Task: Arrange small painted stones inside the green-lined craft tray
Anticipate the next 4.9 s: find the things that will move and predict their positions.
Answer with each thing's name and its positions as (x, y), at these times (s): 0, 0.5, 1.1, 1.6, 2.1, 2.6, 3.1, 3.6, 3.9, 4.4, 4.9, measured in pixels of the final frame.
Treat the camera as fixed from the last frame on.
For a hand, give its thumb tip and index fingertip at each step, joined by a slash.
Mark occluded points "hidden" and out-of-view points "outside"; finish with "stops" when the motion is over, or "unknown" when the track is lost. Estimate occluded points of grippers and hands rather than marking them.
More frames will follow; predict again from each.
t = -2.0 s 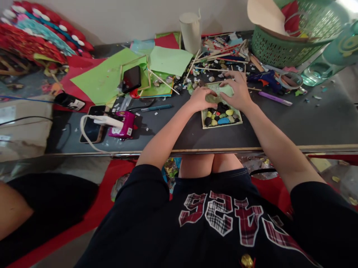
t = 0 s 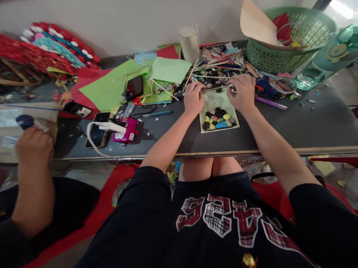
white tape roll: (286, 85) (285, 80) (283, 67) (281, 55) (244, 69) (236, 72) (233, 74) (232, 74) (231, 75) (229, 80) (229, 80)
grey-brown stone: (204, 88) (193, 88) (198, 92) (202, 96) (204, 101) (212, 103) (214, 103) stops
left hand: (206, 90)/(207, 86) (189, 89)/(194, 82) (200, 94)/(201, 87) (207, 100)/(208, 97) (211, 104)/(211, 103) (219, 103)/(218, 104) (221, 104)/(220, 104) (220, 104)/(222, 103) (217, 104)/(224, 103) (217, 103)/(225, 106) (220, 106)/(225, 105)
right hand: (224, 89)/(223, 85) (254, 80)/(257, 81) (287, 81)/(287, 79) (275, 67)/(267, 67) (238, 79)/(234, 79) (232, 82)/(229, 82) (230, 82)/(228, 82) (230, 83)/(227, 83) (229, 82)/(226, 83) (228, 83)/(225, 86) (228, 83)/(225, 86)

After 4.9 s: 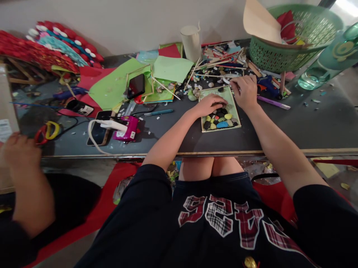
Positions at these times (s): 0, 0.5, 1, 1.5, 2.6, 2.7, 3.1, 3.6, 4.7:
white tape roll: (232, 79) (230, 81) (231, 81) (229, 82) (229, 82) (229, 82) (229, 83) (226, 84) (226, 87)
left hand: (222, 105)/(227, 105) (221, 104)/(225, 103) (221, 104)/(225, 105) (222, 104)/(223, 104) (222, 104)/(229, 104) (222, 104)/(228, 105) (221, 107)/(226, 107) (218, 106)/(222, 110) (221, 104)/(225, 108)
right hand: (230, 82)/(228, 85) (229, 83)/(227, 86) (229, 84)/(228, 86) (228, 85)/(227, 87) (228, 84)/(227, 87) (228, 84)/(227, 87) (228, 84)/(227, 87) (226, 86)/(224, 89) (225, 87)/(222, 89)

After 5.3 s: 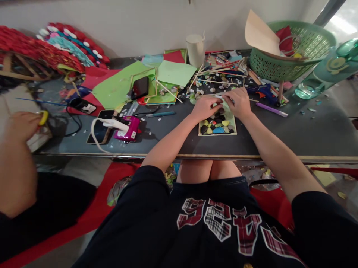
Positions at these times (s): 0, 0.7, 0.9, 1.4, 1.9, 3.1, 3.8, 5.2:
white tape roll: (224, 96) (220, 91) (218, 90) (229, 88) (229, 89) (227, 89) (225, 95) (275, 84)
left hand: (222, 105)/(221, 107) (217, 96)/(214, 91) (216, 97)/(214, 84) (214, 97)/(223, 89) (216, 97)/(224, 95) (219, 99)/(222, 96) (220, 100)/(218, 101) (223, 102)/(223, 104)
right hand: (223, 96)/(221, 97) (219, 99)/(218, 97) (219, 99)/(219, 97) (219, 99)/(221, 95) (220, 98)/(223, 94) (222, 99)/(221, 95) (222, 103)/(219, 103) (277, 87)/(279, 76)

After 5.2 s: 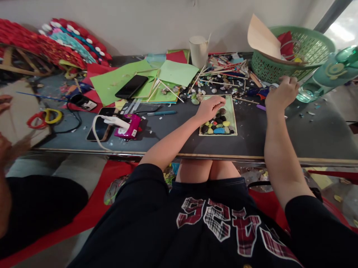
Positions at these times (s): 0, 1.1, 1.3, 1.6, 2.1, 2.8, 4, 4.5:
white tape roll: (275, 87) (259, 95) (259, 99) stops
grey-brown stone: (223, 111) (223, 111) (223, 111) (223, 111) (223, 111) (223, 111) (217, 108) (218, 101)
left hand: (224, 103)/(224, 105) (220, 98)/(220, 90) (222, 101)/(225, 92) (223, 104)/(228, 95) (223, 108)/(230, 92) (222, 104)/(229, 95) (222, 111)/(223, 110) (222, 107)/(222, 101)
right hand: (277, 90)/(278, 80) (245, 93)/(246, 93) (226, 100)/(227, 91) (222, 95)/(223, 94) (230, 91)/(230, 98) (230, 96)/(234, 98) (225, 100)/(227, 102) (222, 104)/(225, 106)

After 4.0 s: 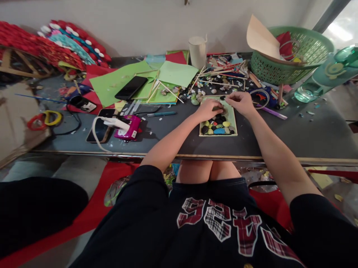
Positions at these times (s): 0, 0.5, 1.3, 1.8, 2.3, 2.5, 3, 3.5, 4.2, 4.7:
grey-brown stone: (216, 109) (218, 101) (219, 96) (216, 97) (216, 99) (217, 99) (217, 99) (217, 100) (219, 97) (220, 99)
left hand: (222, 111)/(223, 110) (221, 108)/(222, 101) (217, 100)/(218, 93) (218, 100)/(219, 93) (217, 100)/(220, 95) (217, 101)/(220, 97) (219, 100)/(220, 97) (219, 101)/(222, 97) (222, 103)/(221, 94) (223, 102)/(222, 95)

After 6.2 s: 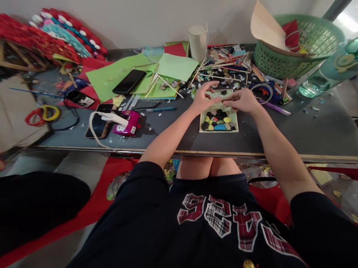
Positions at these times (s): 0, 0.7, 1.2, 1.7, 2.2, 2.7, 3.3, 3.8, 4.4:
left hand: (221, 98)/(219, 84) (219, 90)/(217, 90) (219, 90)/(217, 91) (219, 91)/(217, 92) (220, 92)/(218, 93) (222, 110)/(224, 104) (221, 102)/(223, 102) stops
right hand: (220, 105)/(225, 104) (221, 106)/(223, 106) (222, 107)/(223, 107) (221, 107)/(222, 107) (220, 109)/(222, 107) (222, 101)/(224, 101) (222, 108)/(224, 104) (222, 98)/(226, 106) (223, 101)/(225, 105)

